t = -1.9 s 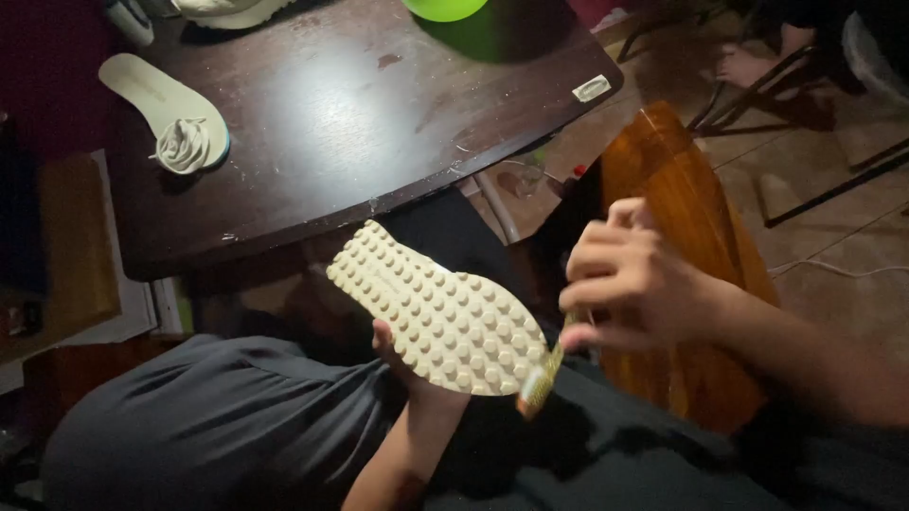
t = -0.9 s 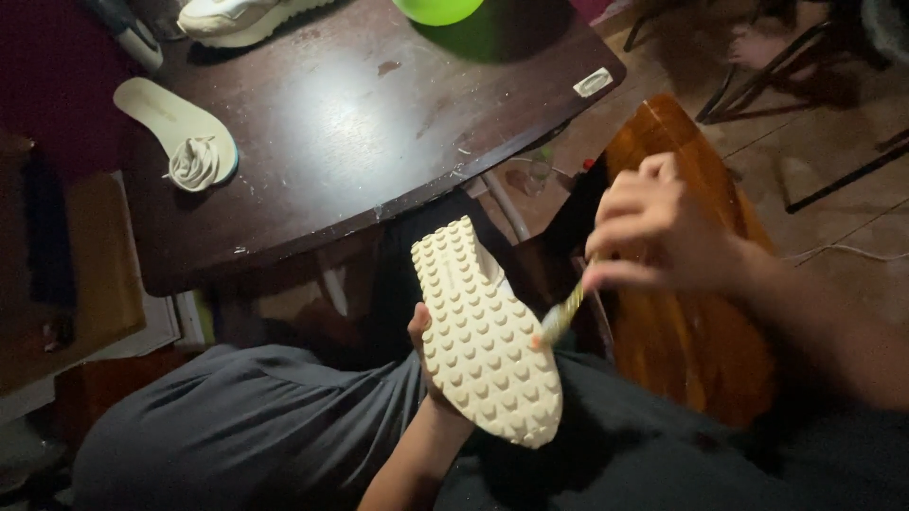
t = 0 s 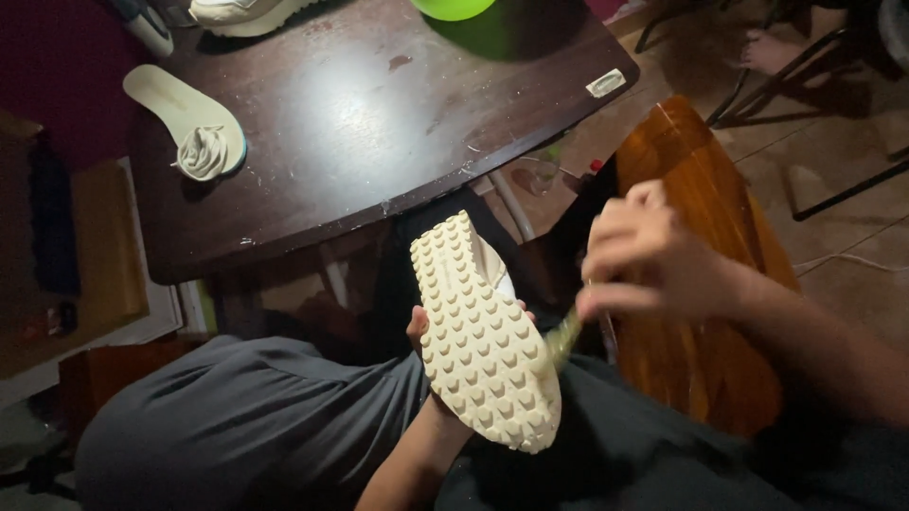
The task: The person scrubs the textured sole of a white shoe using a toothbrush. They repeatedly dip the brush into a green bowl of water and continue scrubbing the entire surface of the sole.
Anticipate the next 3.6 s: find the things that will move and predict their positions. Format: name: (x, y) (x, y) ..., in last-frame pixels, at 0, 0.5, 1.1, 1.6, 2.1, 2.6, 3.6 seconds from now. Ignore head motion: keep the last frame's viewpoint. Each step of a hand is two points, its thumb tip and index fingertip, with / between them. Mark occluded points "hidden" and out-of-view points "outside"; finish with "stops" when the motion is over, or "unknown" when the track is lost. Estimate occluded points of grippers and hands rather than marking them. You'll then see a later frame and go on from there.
yellow toothbrush: (575, 314) (572, 310) (575, 311) (569, 284) (569, 283) (563, 286) (553, 319)
right hand: (571, 309)/(594, 294) (568, 309)/(591, 288) (583, 308)/(602, 281) (575, 301)/(598, 271) (571, 303)/(596, 271) (564, 309)/(589, 278) (559, 332)/(582, 299)

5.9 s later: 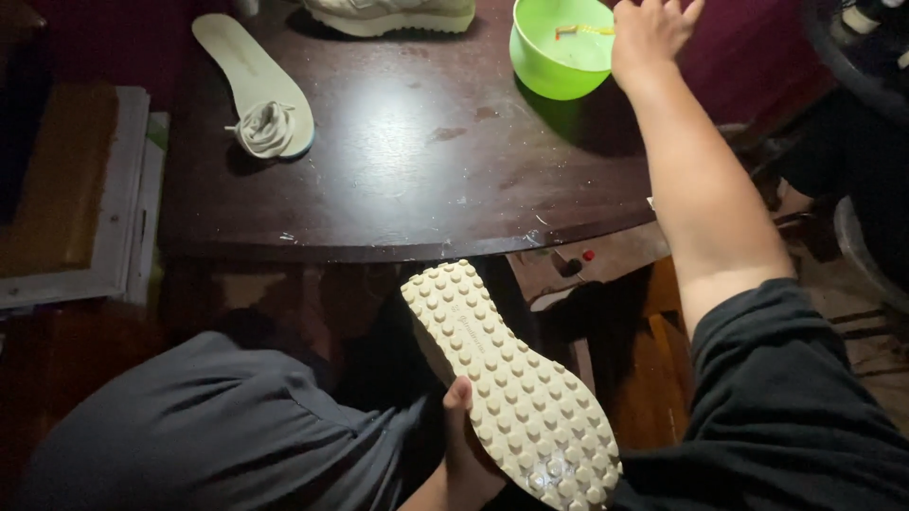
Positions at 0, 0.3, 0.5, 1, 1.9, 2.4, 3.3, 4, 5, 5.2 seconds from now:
white sneaker with studded sole: (511, 386) (506, 382) (498, 381) (485, 379) (496, 387) (484, 374) (484, 387) (487, 388) (497, 394) (508, 402)
yellow toothbrush: (604, 30) (625, 28) (641, 27) (652, 295) (578, 436) (615, 394) (617, 415) (633, 409) (664, 452) (655, 433)
left hand: (457, 381)/(527, 346) (447, 376)/(513, 345) (439, 378)/(503, 341) (432, 385)/(484, 333) (459, 393)/(503, 341) (449, 388)/(481, 343) (441, 394)/(467, 345) (440, 399)/(466, 345) (444, 403)/(471, 343) (445, 405)/(472, 344)

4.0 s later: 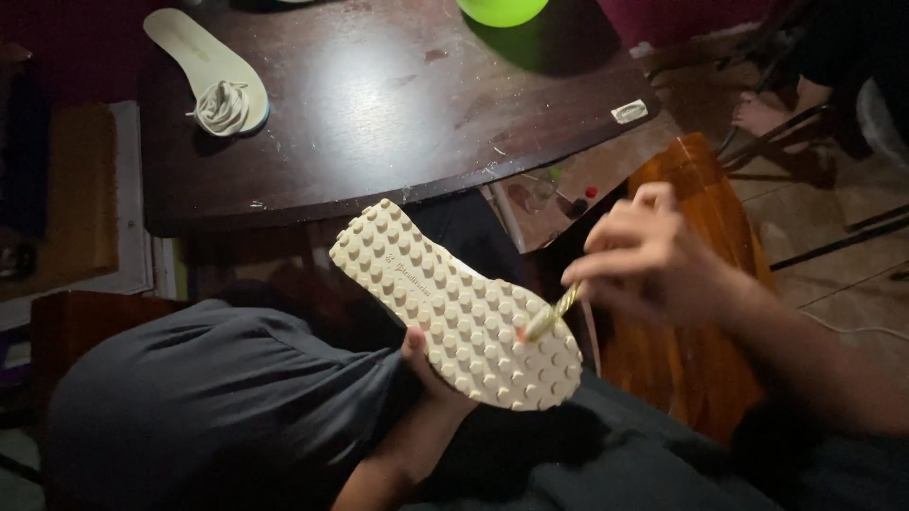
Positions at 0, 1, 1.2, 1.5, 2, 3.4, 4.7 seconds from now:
white sneaker with studded sole: (456, 308) (464, 311) (474, 316) (486, 325) (473, 314) (448, 296) (443, 300)
yellow toothbrush: (571, 295) (601, 329) (593, 314) (590, 307) (577, 310) (539, 303) (523, 339)
left hand: (408, 320)/(436, 274) (408, 321)/(439, 271) (408, 322)/(440, 271) (413, 326)/(445, 274) (411, 321)/(445, 268) (428, 332)/(451, 279) (422, 333)/(462, 287)
right hand: (581, 289)/(574, 281) (611, 314)/(590, 307) (603, 304)/(585, 295) (598, 299)/(583, 291) (597, 297)/(579, 288) (549, 294)/(533, 285) (533, 325)/(524, 313)

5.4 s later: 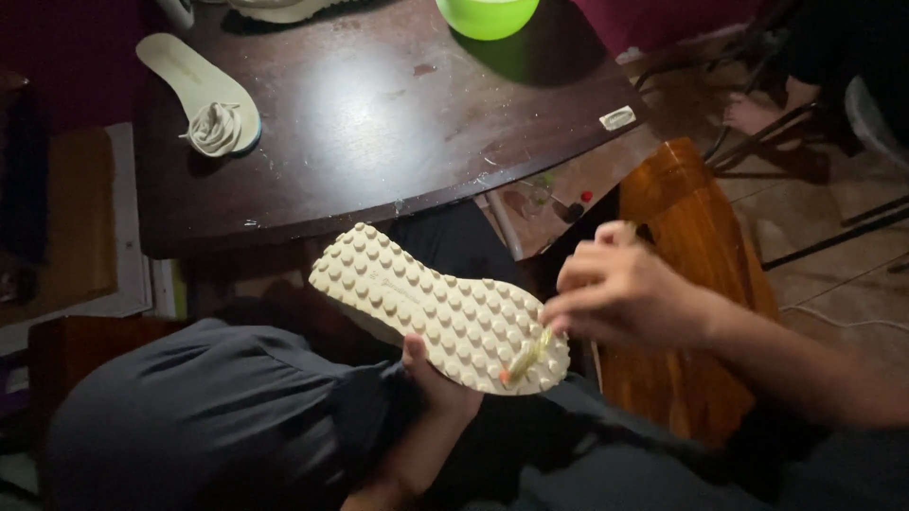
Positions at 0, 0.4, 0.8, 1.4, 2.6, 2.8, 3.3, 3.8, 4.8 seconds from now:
white sneaker with studded sole: (440, 311) (461, 317) (474, 325) (473, 324) (465, 317) (453, 314) (448, 319) (456, 331) (453, 330)
yellow toothbrush: (548, 331) (572, 276) (580, 309) (590, 319) (584, 303) (579, 296) (563, 319) (570, 316) (564, 298)
left hand: (410, 335)/(426, 294) (394, 314)/(433, 275) (403, 315)/(449, 275) (398, 311)/(444, 273) (397, 314)/(438, 269) (404, 324)/(437, 281) (433, 351)/(461, 294) (448, 382)/(501, 308) (408, 377)/(482, 301)
right hand: (557, 315)/(555, 308) (577, 285)/(576, 281) (586, 298)/(577, 297) (591, 316)/(584, 310) (590, 300)/(590, 293) (584, 302)/(585, 294) (569, 314)/(569, 306) (580, 308)/(574, 295) (569, 306)/(586, 289)

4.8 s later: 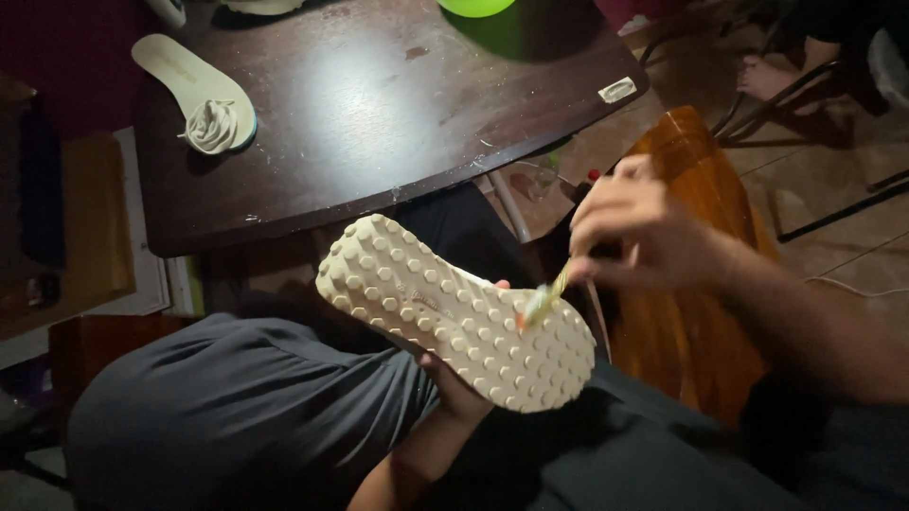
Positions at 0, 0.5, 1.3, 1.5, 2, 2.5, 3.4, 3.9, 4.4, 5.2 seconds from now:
white sneaker with studded sole: (454, 317) (454, 312) (459, 299) (464, 302) (463, 303) (463, 306) (462, 314) (468, 317) stops
yellow toothbrush: (561, 280) (544, 311) (538, 280) (538, 302) (543, 271) (533, 304) (576, 271) (585, 283) (586, 362) (586, 295)
left hand: (410, 365)/(483, 286) (438, 366)/(463, 273) (435, 330)/(442, 284) (432, 327)/(442, 282) (429, 330)/(455, 282) (413, 324)/(452, 279) (403, 320)/(441, 275) (405, 321)/(443, 275) (415, 321)/(451, 276) (423, 324)/(455, 281)
right hand: (566, 288)/(584, 269) (549, 305)/(564, 287) (543, 278)/(569, 266) (541, 285)/(565, 278) (546, 274)/(561, 263) (540, 293)/(555, 276) (575, 286)/(595, 271) (577, 326)/(591, 286) (576, 385)/(596, 326) (573, 326)/(603, 283)

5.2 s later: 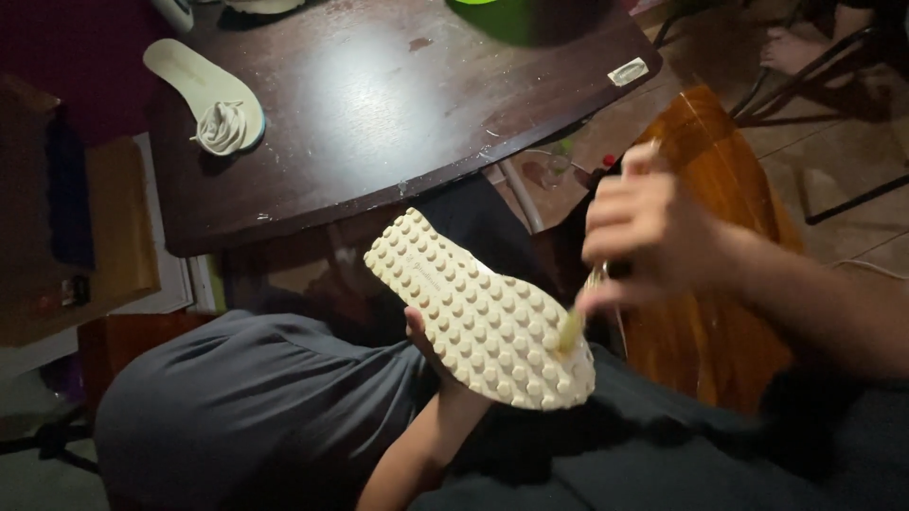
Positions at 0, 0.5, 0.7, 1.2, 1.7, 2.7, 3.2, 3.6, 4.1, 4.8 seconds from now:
yellow toothbrush: (591, 287) (590, 291) (589, 330) (592, 257) (576, 341) (571, 333) (574, 251) (570, 276) (599, 253) (584, 244)
left hand: (431, 318)/(464, 273) (441, 325)/(471, 281) (440, 326)/(470, 281) (445, 328)/(475, 282) (447, 331)/(476, 285) (435, 321)/(460, 282) (444, 325)/(468, 277) (442, 332)/(471, 274) (453, 344)/(479, 274) (465, 356)/(489, 281)
right hand: (577, 319)/(608, 274) (582, 332)/(601, 286) (583, 356)/(597, 304) (577, 314)/(600, 266) (570, 382)/(588, 310) (561, 364)/(584, 303) (551, 314)/(583, 260) (546, 318)/(584, 267) (569, 323)/(604, 266) (544, 293)/(586, 243)

